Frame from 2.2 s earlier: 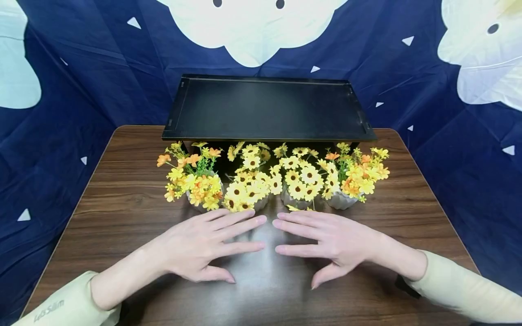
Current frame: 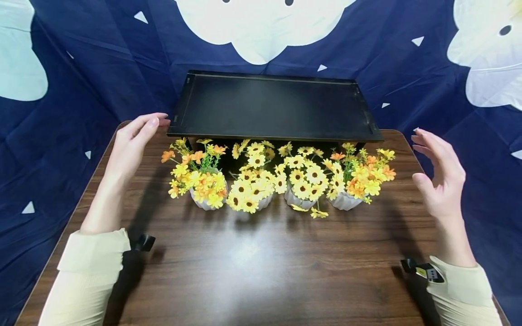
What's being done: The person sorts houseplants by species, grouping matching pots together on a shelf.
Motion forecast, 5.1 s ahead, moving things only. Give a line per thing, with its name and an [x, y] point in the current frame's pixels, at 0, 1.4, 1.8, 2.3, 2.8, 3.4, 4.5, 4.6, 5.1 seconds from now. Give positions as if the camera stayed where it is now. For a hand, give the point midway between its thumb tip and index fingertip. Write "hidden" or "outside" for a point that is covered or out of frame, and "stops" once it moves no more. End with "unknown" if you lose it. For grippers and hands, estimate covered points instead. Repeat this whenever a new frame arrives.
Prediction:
white ribbed pot of yellow and orange flowers: [355, 182] [355, 182] [355, 182] [355, 182] [352, 182] [352, 182] [370, 185] [374, 185] [397, 176]
left hand: [154, 116] [165, 117] [166, 117] [167, 118] [166, 118] [167, 118] [166, 121] stops
right hand: [413, 153] [384, 179] [366, 190] [354, 189] [351, 186] [348, 187] [369, 189] [372, 189] [398, 183]

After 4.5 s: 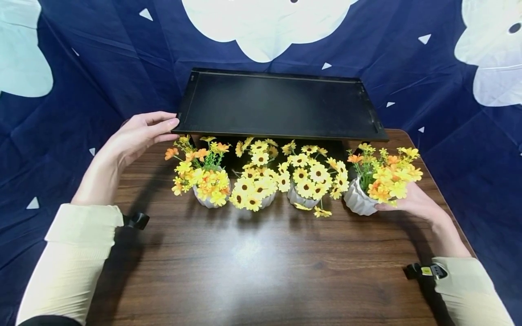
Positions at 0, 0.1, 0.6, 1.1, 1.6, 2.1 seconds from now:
white ribbed pot of yellow and orange flowers: [374, 184] [379, 185] [404, 175] [413, 161] [415, 133] [386, 102]
right hand: [373, 189] [376, 189] [402, 183] [409, 173] [405, 146] [378, 116]

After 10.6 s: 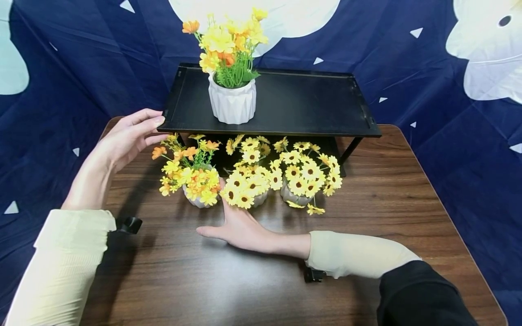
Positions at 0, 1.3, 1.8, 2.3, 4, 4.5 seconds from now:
white ribbed pot of yellow and orange flowers: [195, 176] [195, 175] [193, 176] hidden [182, 166] hidden
right hand: [202, 202] [192, 183] [192, 183] unknown

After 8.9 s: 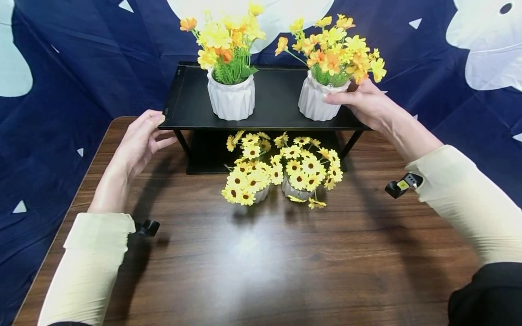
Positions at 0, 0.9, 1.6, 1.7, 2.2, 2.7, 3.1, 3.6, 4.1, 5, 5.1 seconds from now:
right hand: [317, 82] [318, 81] [328, 81] [332, 81] [357, 77] [392, 62] [390, 57] [341, 85] [296, 119] [254, 203] [252, 211]

